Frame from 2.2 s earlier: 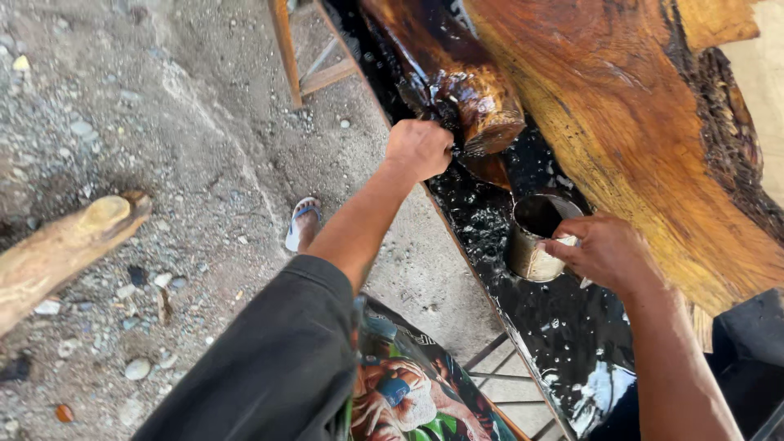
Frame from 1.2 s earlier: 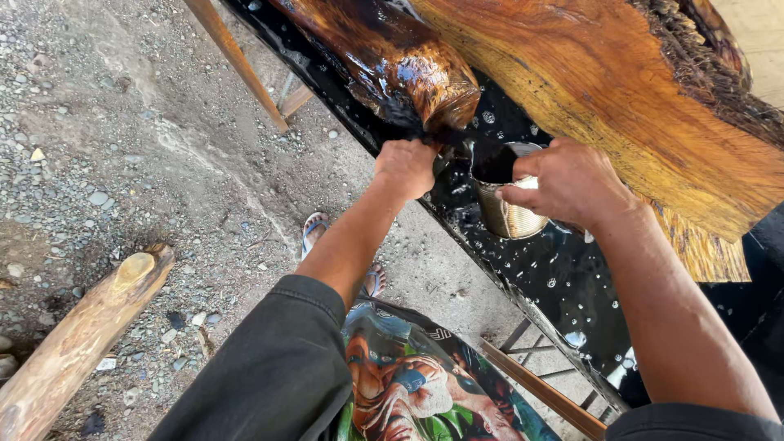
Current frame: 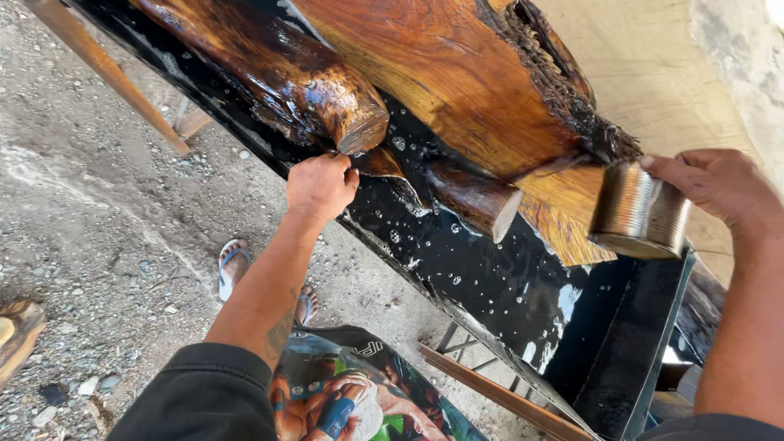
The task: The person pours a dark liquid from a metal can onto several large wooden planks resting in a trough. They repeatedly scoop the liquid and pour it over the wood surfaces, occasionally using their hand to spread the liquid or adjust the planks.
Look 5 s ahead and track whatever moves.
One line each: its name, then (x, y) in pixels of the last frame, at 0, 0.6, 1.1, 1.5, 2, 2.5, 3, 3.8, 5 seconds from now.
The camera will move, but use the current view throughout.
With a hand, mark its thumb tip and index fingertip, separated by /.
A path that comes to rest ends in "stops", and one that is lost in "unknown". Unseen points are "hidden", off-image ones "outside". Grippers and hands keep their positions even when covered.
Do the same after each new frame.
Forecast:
ribbed metal can: (639, 211) (508, 309) (486, 290) (499, 268) (492, 304) (484, 305) (479, 302) (476, 302) (467, 295)
left hand: (354, 171)/(345, 169) (351, 172)/(339, 172) (350, 173)/(340, 170) (421, 215)/(406, 200) (420, 218)/(420, 193) (403, 214)/(413, 209) (395, 215)/(397, 212) (384, 205)/(385, 203) outside
right hand: (646, 170)/(667, 183) (497, 305)/(505, 294) (511, 301)/(483, 295) (504, 271)/(515, 265) (491, 311)/(505, 307) (469, 319)/(483, 318) (456, 306)/(469, 311) (453, 306)/(463, 311) (444, 300)/(457, 303)

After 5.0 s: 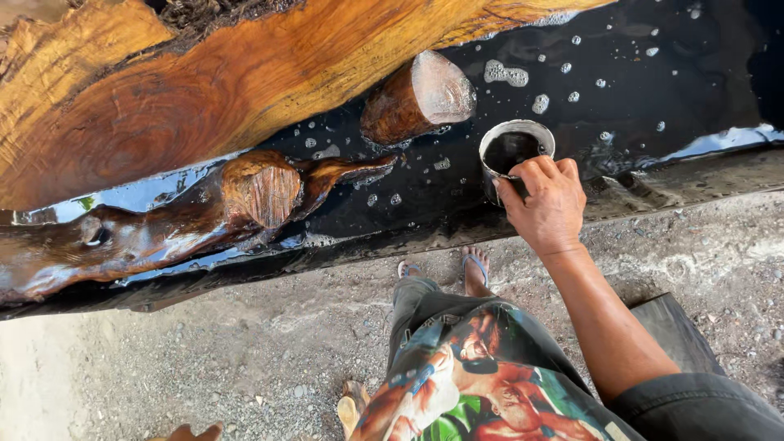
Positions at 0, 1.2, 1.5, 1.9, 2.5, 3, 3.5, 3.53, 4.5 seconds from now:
ribbed metal can: (516, 157) (517, 165) (517, 165) (520, 162) (503, 157) outside (634, 64) (631, 75) (639, 32)
left hand: (218, 402)/(205, 408) (393, 162)/(379, 160) (382, 163)/(373, 163) (339, 194)/(336, 192) (347, 405)/(347, 407) (387, 362)/(390, 356) (363, 347)/(369, 345) (356, 342)/(363, 340) (276, 239)/(273, 268)
right hand: (500, 185)/(513, 175) (499, 195)/(512, 185) (499, 195)/(512, 187) (500, 191)/(516, 185) (494, 155)/(513, 131) outside (590, 75)/(622, 27) (588, 89)/(614, 45) (615, 24)/outside

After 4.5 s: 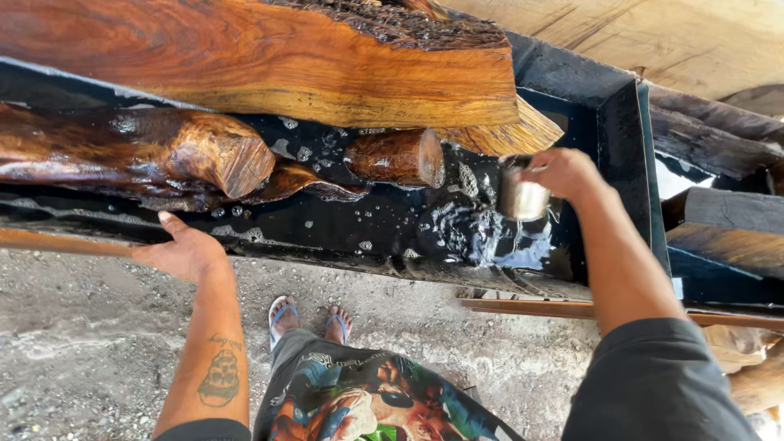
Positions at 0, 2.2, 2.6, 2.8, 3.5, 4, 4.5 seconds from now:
ribbed metal can: (523, 190) (551, 237) (693, 273) (624, 270) (617, 270) outside outside
right hand: (515, 179)/(533, 172) (579, 234)/(567, 236) (709, 279)/(704, 281) (651, 268)/(645, 272) (631, 265)/(631, 267) outside outside

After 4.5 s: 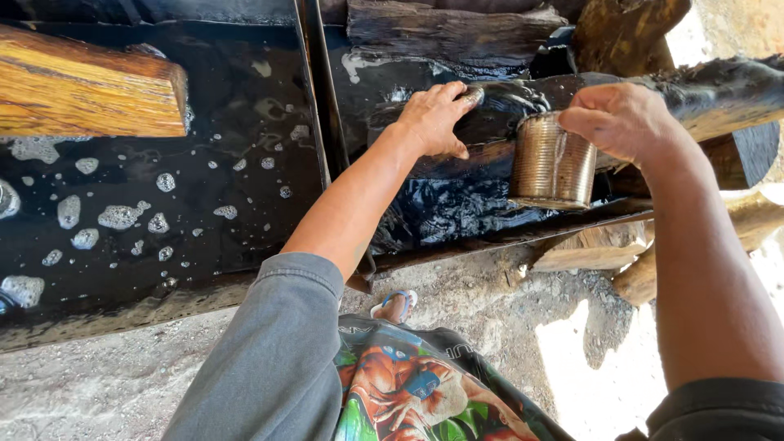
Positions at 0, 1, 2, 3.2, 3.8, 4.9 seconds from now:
ribbed metal can: (552, 160) (420, 212) (432, 210) (674, 52) (494, 197) (448, 204)
left hand: (463, 161)/(472, 98) (436, 156)/(474, 99) (420, 154)/(453, 95) (432, 154)/(460, 95) (427, 153)/(456, 95) (413, 153)/(442, 95)
right hand: (562, 119)/(572, 132) (438, 208)/(440, 212) (437, 200)/(443, 206) (756, 48)/(724, 65) (531, 190)/(519, 201) (456, 194)/(457, 198)

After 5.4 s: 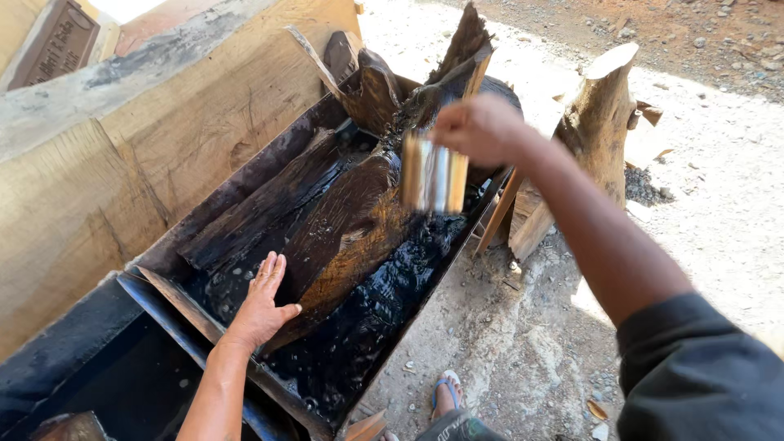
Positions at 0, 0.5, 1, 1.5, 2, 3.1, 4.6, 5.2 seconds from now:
ribbed metal can: (434, 172) (450, 80) (441, 76) (431, 87) hidden (357, 327) (548, 128) (507, 82)
left hand: (300, 308)/(282, 254) (308, 304)/(275, 256) (307, 306)/(274, 256) (304, 308)/(271, 258) (296, 312)/(264, 261) (298, 315)/(267, 264) (289, 293)/(257, 274) (254, 297)/(234, 299)
right hand: (435, 137)/(440, 147) (461, 30)/(476, 39) (473, 21)/(489, 47) (464, 39)/(480, 58) unknown

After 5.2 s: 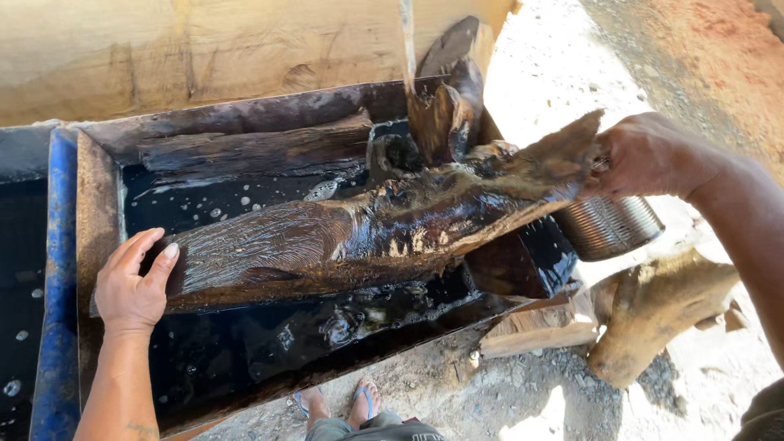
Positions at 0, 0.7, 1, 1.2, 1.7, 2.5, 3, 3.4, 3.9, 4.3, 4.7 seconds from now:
ribbed metal can: (605, 218) (653, 237) (541, 323) (362, 340) (288, 333) (293, 353) (288, 165) (253, 137) (258, 113) (328, 61) (260, 82)
left hand: (176, 246)/(159, 232) (180, 246)/(165, 233) (191, 242)/(176, 229) (200, 241)/(184, 225) (209, 243)/(191, 226) unknown
right hand: (585, 181)/(599, 176) (668, 210)/(693, 223) (586, 301)/(586, 304) (404, 325)/(402, 334) (312, 316)/(315, 321) (313, 333)/(329, 341) (298, 124)/(327, 137) (250, 93)/(270, 110) (267, 71)/(276, 83) (363, 29)/(364, 46) (288, 37)/(297, 58)

